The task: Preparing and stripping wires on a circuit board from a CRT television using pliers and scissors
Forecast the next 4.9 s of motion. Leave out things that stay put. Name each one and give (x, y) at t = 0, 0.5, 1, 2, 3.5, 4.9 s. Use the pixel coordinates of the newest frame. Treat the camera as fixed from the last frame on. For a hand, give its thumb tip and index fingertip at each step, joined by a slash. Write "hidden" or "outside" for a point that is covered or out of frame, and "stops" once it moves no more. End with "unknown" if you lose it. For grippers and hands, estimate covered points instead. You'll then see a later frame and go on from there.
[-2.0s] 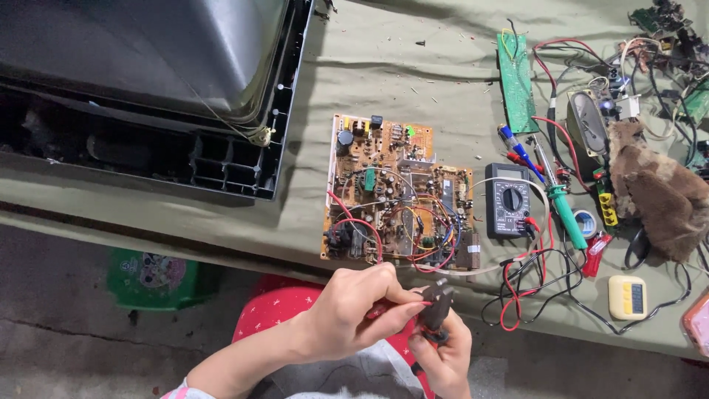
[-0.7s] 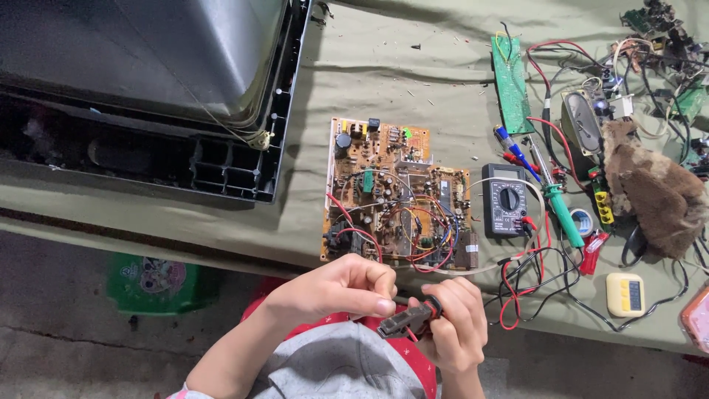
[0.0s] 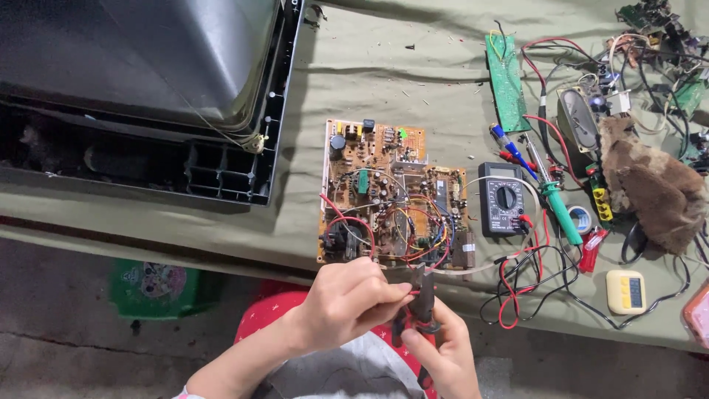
left hand: (403, 297)/(397, 294) (402, 295)/(403, 296) (405, 300)/(405, 298) (407, 299)/(402, 299) (385, 301)/(398, 296) (393, 306)/(396, 292)
right hand: (407, 337)/(402, 303) (417, 339)/(400, 313) (411, 340)/(394, 319) (412, 347)/(399, 308) (397, 303)/(419, 313) (411, 342)/(400, 306)

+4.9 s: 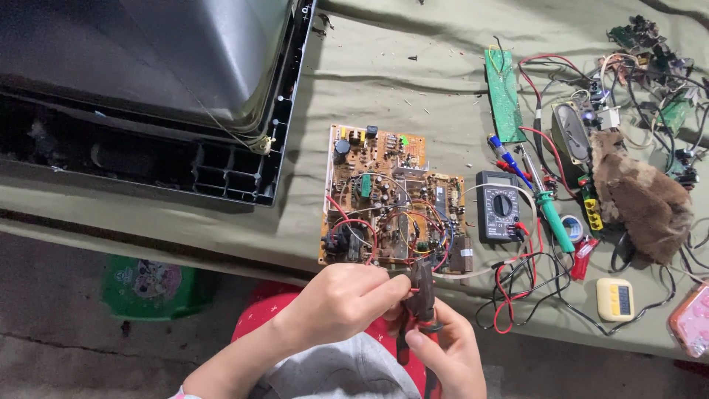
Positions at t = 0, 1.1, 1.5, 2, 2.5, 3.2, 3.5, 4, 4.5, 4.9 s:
red and black handled pliers: (421, 308) (427, 309) (426, 307) (425, 308) (420, 309) (404, 313) (391, 306) (386, 315) (393, 310) (391, 309)
short red wire piece: (413, 290) (418, 294) (419, 293) hidden hidden (406, 296) (392, 293) (384, 295) (372, 288) (364, 290)
left hand: (398, 301)/(402, 288) (404, 296)/(405, 280) (405, 294)/(408, 278) (398, 284)/(408, 275) (413, 308)/(406, 297) (399, 319)/(407, 284) (390, 321)/(399, 296) (398, 336)/(399, 292) (411, 323)/(371, 290) (400, 328)/(338, 310)
right hand: (412, 339)/(401, 304) (423, 341)/(411, 318) (418, 333)/(406, 313) (417, 331)/(404, 318) (400, 331)/(415, 331) (400, 319)/(408, 324) (368, 332)/(386, 322) (372, 342)/(369, 315) (381, 351)/(370, 331) (405, 358)/(395, 358)

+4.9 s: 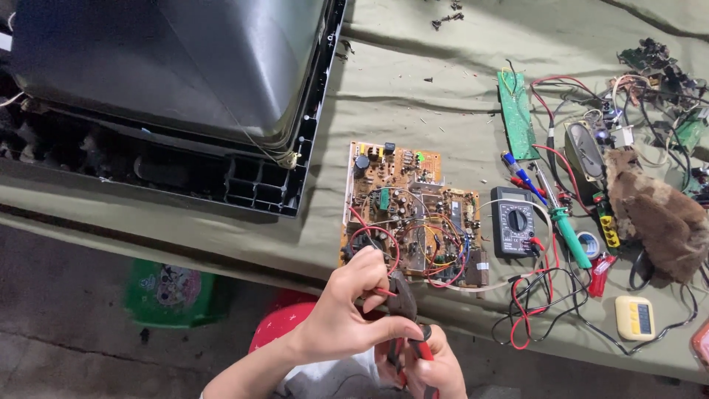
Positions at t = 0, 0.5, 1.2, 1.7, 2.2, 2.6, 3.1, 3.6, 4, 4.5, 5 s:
red and black handled pliers: (405, 317) (403, 311) (447, 313) (412, 334) (410, 327) (411, 327) (411, 325) (409, 327) (408, 326) (412, 326) (406, 323)
short red wire piece: (384, 293) (385, 282) (378, 267) (384, 267) (401, 277) (405, 281) (400, 285) (397, 288) (386, 293) (392, 289) (382, 286)
left hand: (418, 330)/(360, 311) (413, 320)/(381, 305) (393, 301)/(373, 280) (370, 271)/(374, 291) (387, 280)/(385, 302) (390, 286)/(389, 307) (391, 286)/(386, 307) (390, 287)/(383, 311) (415, 330)/(375, 313) (416, 319)/(391, 315) (410, 319)/(364, 310)
right hand: (420, 366)/(410, 365) (429, 346)/(384, 347) (433, 342)/(428, 354) (403, 373)/(382, 337) (401, 370)/(386, 358) (403, 365)/(385, 339) (400, 365)/(388, 350) (398, 361)/(386, 335) (395, 351)/(413, 294) (395, 335)/(421, 295) (409, 363)/(384, 337)

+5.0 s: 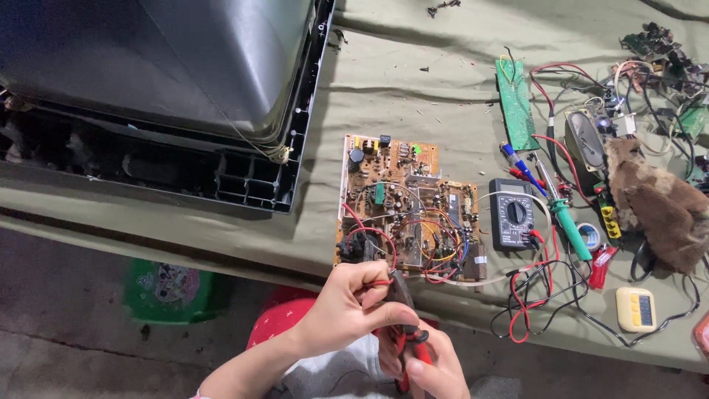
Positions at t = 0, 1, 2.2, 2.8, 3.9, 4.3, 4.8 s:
red and black handled pliers: (405, 319) (422, 323) (420, 332) (410, 318) (406, 309) stops
short red wire piece: (380, 283) (403, 310) (400, 302) (390, 280) (385, 269) stops
left hand: (408, 316)/(362, 307) (389, 334)/(377, 337) (424, 342)/(386, 320) (414, 308)/(364, 301) (410, 291)/(365, 296) (411, 290)/(367, 297) (410, 283)/(366, 293)
right hand: (409, 359)/(384, 334) (401, 329)/(447, 297) (401, 352)/(424, 302) (396, 349)/(413, 294) (391, 343)/(406, 290) (391, 339)/(411, 287) (387, 333)/(414, 287)

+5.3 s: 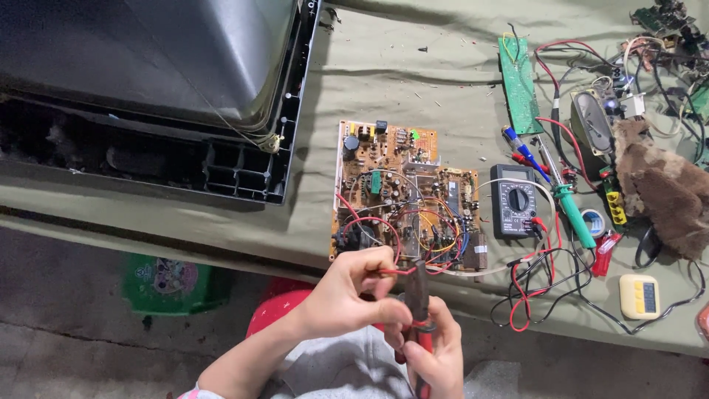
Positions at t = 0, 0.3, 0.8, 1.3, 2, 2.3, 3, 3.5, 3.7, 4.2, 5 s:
red and black handled pliers: (418, 315) (415, 325) (408, 325) (406, 326) (415, 319) (423, 313) (464, 318) (499, 326) (605, 321) (611, 290) (484, 166)
short red wire piece: (397, 273) (404, 289) (398, 289) (395, 291) (385, 264) (380, 258) (363, 248) (387, 266) (401, 274) (391, 283) (385, 286)
left hand: (404, 316)/(388, 297) (394, 291)/(391, 293) (390, 290)/(381, 293) (386, 289)/(376, 295) (380, 274)/(375, 286) (365, 261)/(369, 278) (356, 261)/(384, 256) (394, 293)/(405, 271) (402, 298)/(417, 253) (389, 304)/(400, 272) (377, 305)/(389, 275)
right hand: (409, 348)/(410, 303) (423, 362)/(389, 299) (426, 363)/(380, 298) (427, 362)/(380, 307) (410, 359)/(394, 290) (433, 373)/(401, 304) (463, 370)/(420, 331) (507, 330)/(455, 336) (548, 361)/(589, 284) (561, 305)/(597, 277) (477, 185)/(493, 163)

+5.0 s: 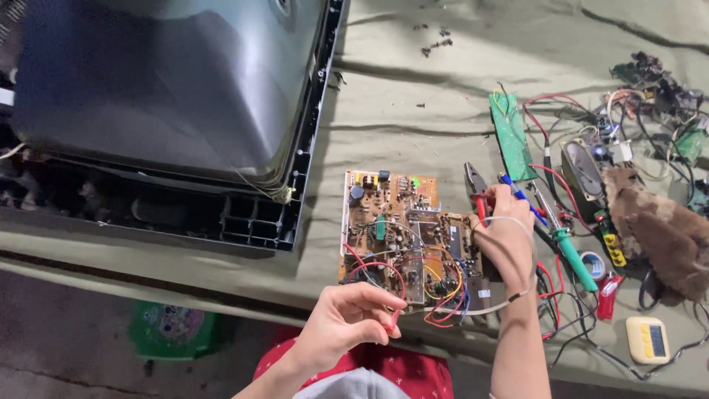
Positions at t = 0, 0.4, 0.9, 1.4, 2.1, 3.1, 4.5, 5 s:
short red wire piece: (395, 317) (417, 321) (420, 328) (423, 335) (421, 345) (432, 336) (429, 305) (427, 304)
bunch of thin red, orange and blue wires: (452, 299) (449, 291) (442, 296) (442, 299) (438, 299) (442, 295) (453, 281) (453, 284)
left hand: (388, 335)/(399, 306) (408, 332)/(403, 316) (409, 327)/(394, 325) (416, 336)/(414, 341) (412, 348)/(425, 347) (424, 335)/(422, 331) (418, 315)/(419, 308) (421, 310)/(418, 301)
right hand: (476, 218)/(489, 198) (561, 229)/(570, 203) (427, 340)/(434, 326) (426, 346)/(429, 322) (422, 355)/(428, 336) (438, 349)/(441, 333) unknown

